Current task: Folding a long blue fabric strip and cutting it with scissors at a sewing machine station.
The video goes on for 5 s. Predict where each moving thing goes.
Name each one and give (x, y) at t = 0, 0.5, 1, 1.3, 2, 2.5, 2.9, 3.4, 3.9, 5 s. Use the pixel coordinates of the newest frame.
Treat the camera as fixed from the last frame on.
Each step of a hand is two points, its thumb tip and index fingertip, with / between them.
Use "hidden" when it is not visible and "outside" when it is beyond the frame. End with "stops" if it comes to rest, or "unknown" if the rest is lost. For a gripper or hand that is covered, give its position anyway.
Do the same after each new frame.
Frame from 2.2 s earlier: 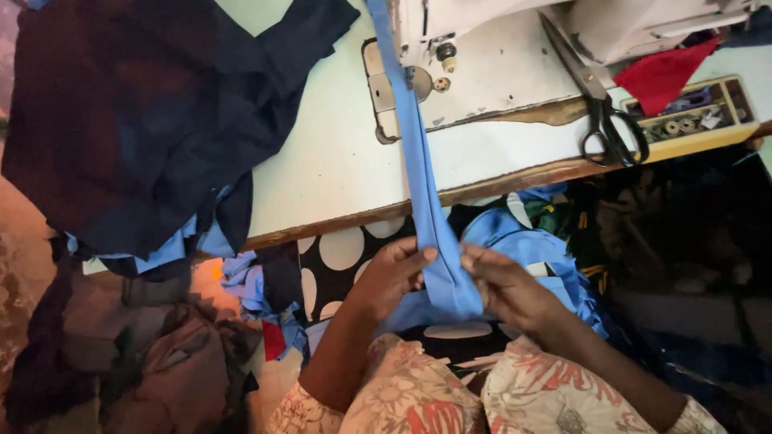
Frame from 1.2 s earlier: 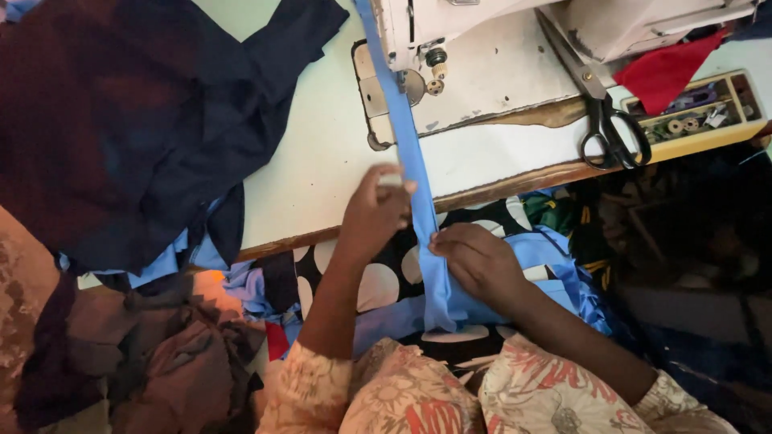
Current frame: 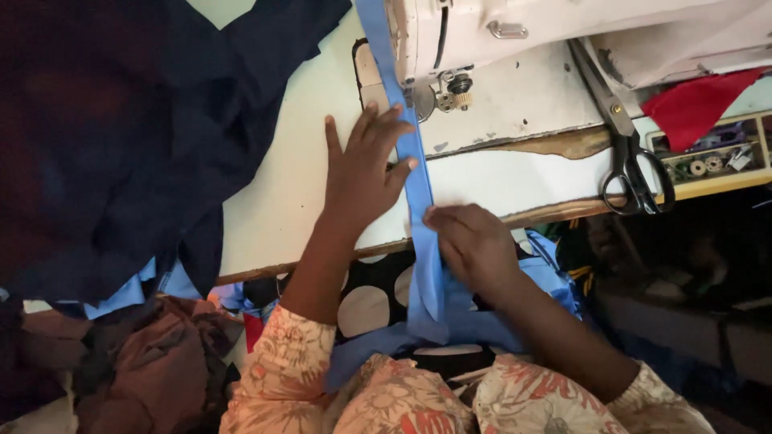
long light-blue fabric strip: (421, 211) (416, 202) (408, 214) (412, 248) (432, 278) (432, 281) (432, 276) (426, 256) (426, 249) (430, 196)
left hand: (416, 159)/(411, 128) (384, 83)/(388, 38) (421, 235)/(411, 249) (421, 277)/(411, 279) (451, 307)/(439, 293) (453, 322)/(447, 317) (440, 311)/(433, 316) (393, 187)/(381, 166) (427, 203)/(424, 179) (386, 75)/(383, 42)
right hand: (431, 233)/(425, 220) (427, 151)/(409, 139) (423, 266)/(425, 245) (425, 314)/(422, 313) (445, 319)/(446, 310) (452, 327)/(442, 306) (454, 332)/(445, 315) (464, 328)/(456, 314) (448, 298)/(438, 290) (435, 164)/(417, 153)

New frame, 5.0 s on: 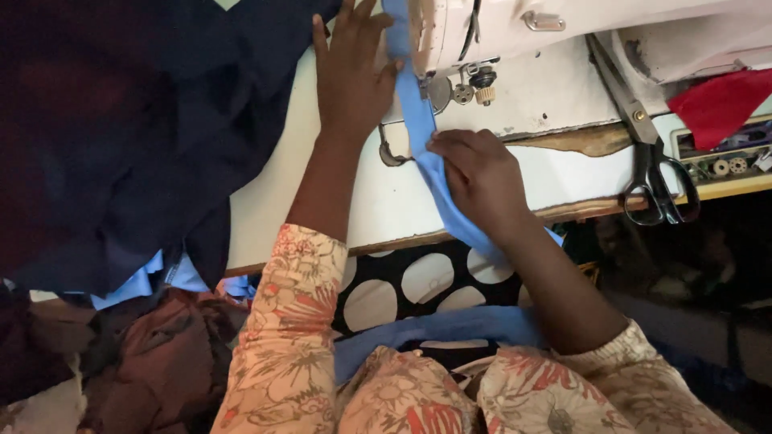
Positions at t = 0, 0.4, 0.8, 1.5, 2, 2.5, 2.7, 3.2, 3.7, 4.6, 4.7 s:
long light-blue fabric strip: (442, 193) (449, 249) (429, 268) (434, 290) (452, 305) (453, 302) (448, 297) (450, 297) (436, 287) (437, 227) (437, 219)
left hand: (398, 63)/(396, 28) (410, 192)/(410, 172) (390, 274)/(393, 269) (425, 293)/(426, 297) (460, 330)/(452, 329) (468, 339)/(465, 338) (461, 333)/(457, 334) (416, 238)/(416, 229) (401, 207)/(389, 179) (428, 159)/(423, 127) (426, 146)/(420, 112)
right hand: (448, 160)/(430, 147) (441, 320)/(449, 306) (439, 311)/(436, 306) (446, 320)/(447, 314) (472, 341)/(469, 333) (463, 348)/(453, 353) (469, 330)/(465, 311) (475, 361)/(457, 342) (476, 358)/(460, 343) (463, 268)/(443, 250) (464, 256)/(443, 238)

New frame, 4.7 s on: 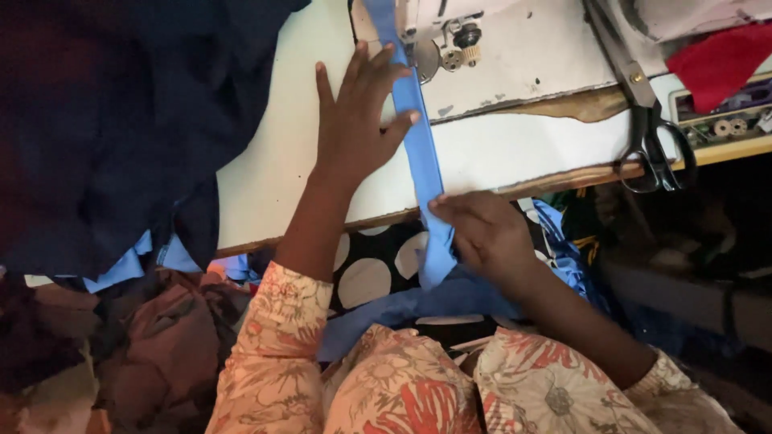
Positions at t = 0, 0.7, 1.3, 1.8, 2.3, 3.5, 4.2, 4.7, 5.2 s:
long light-blue fabric strip: (428, 187) (429, 190) (425, 212) (447, 254) (438, 249) (426, 227) (430, 199) (429, 190) (442, 209)
left hand: (415, 113)/(408, 77) (369, 5)/outside (425, 240)/(420, 230) (434, 256)/(437, 258) (443, 272)/(448, 267) (405, 152)/(410, 129) (406, 100)/(409, 92) (371, 13)/outside (372, 116)/(370, 103)
right hand: (455, 223)/(434, 206) (436, 124)/(409, 105) (445, 255)/(442, 247) (461, 275)/(465, 276) (451, 301)/(433, 287) (451, 269)/(442, 259) (452, 218)/(435, 211) (432, 129)/(413, 123) (463, 210)/(476, 203)

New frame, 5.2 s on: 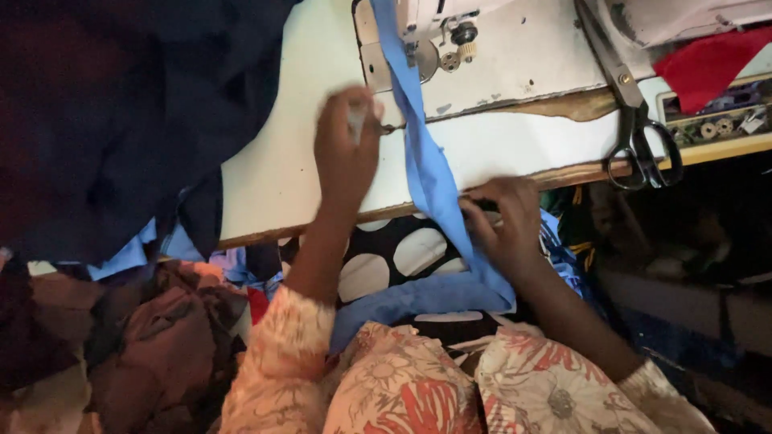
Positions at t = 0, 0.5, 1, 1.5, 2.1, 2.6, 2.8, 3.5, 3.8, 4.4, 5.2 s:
long light-blue fabric strip: (439, 199) (434, 218) (439, 241) (434, 220) (423, 208) (425, 216) (425, 210) (424, 189) (424, 194) (417, 228) (431, 227)
left hand: (374, 107)/(371, 96) (453, 243)/(440, 231) (453, 262)/(455, 254) (453, 265)/(440, 276) (397, 152)/(381, 120) (440, 183)/(427, 150) (431, 175)/(426, 142) (397, 49)/(398, 1) (389, 34)/outside (433, 243)/(422, 265) (447, 279)/(447, 278)
right hand: (459, 200)/(472, 193) (441, 262)/(453, 253) (461, 280)/(462, 280) (450, 260)/(440, 247) (458, 256)/(448, 248) (439, 256)/(433, 246) (441, 249)/(433, 237) (427, 121)/(413, 112) (429, 115)/(414, 101) (447, 254)/(444, 251) (454, 273)/(441, 260)

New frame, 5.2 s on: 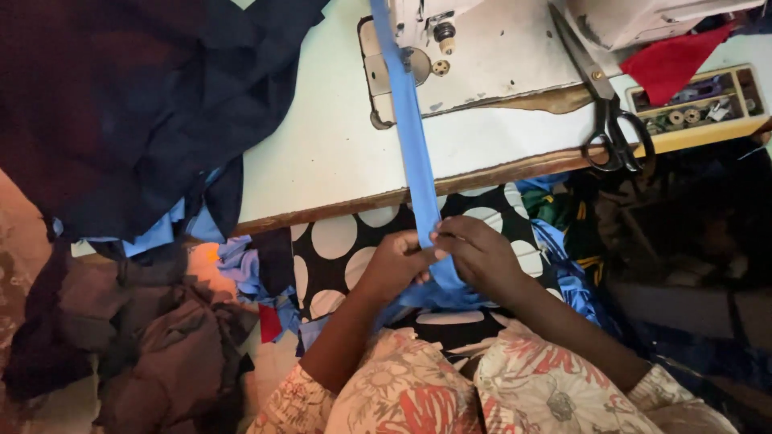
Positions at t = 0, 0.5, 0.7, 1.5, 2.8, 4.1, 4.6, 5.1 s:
long light-blue fabric strip: (425, 205) (421, 190) (412, 194) (417, 175) (390, 189) (427, 214) (427, 198) (420, 177)
black-handled tailor's scissors: (604, 96) (604, 96) (604, 96) (604, 96) (600, 69) (577, 50) stops
left hand: (440, 252)/(441, 253) (405, 151)/(386, 122) (400, 160)/(393, 142) (418, 134)/(409, 105) (387, 214)/(378, 209) (448, 247)/(446, 247) (427, 231)/(426, 241) (400, 117)/(387, 91)
right hand: (446, 247)/(434, 235) (454, 236)/(441, 228) (449, 242)/(435, 236) (434, 194)/(422, 184) (545, 102)/(545, 78) (443, 270)/(436, 257) (445, 239)/(436, 228) (448, 236)/(435, 229)

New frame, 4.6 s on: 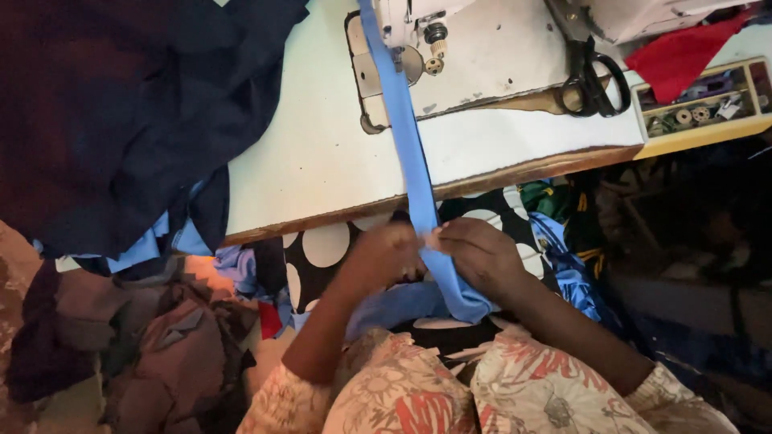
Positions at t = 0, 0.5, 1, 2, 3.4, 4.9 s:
long light-blue fabric strip: (422, 211) (414, 189) (415, 190) (408, 210) (408, 170) (436, 221)
left hand: (423, 246)/(422, 254) (392, 125)/(378, 97) (407, 132)/(422, 121) (430, 172)/(416, 135) (422, 111)/(409, 101) (445, 244)/(443, 248)
right hand: (441, 254)/(432, 242) (444, 251)/(431, 244) (431, 248)/(425, 240) (419, 252)/(414, 245) (414, 182)/(406, 174) (461, 250)/(445, 234)

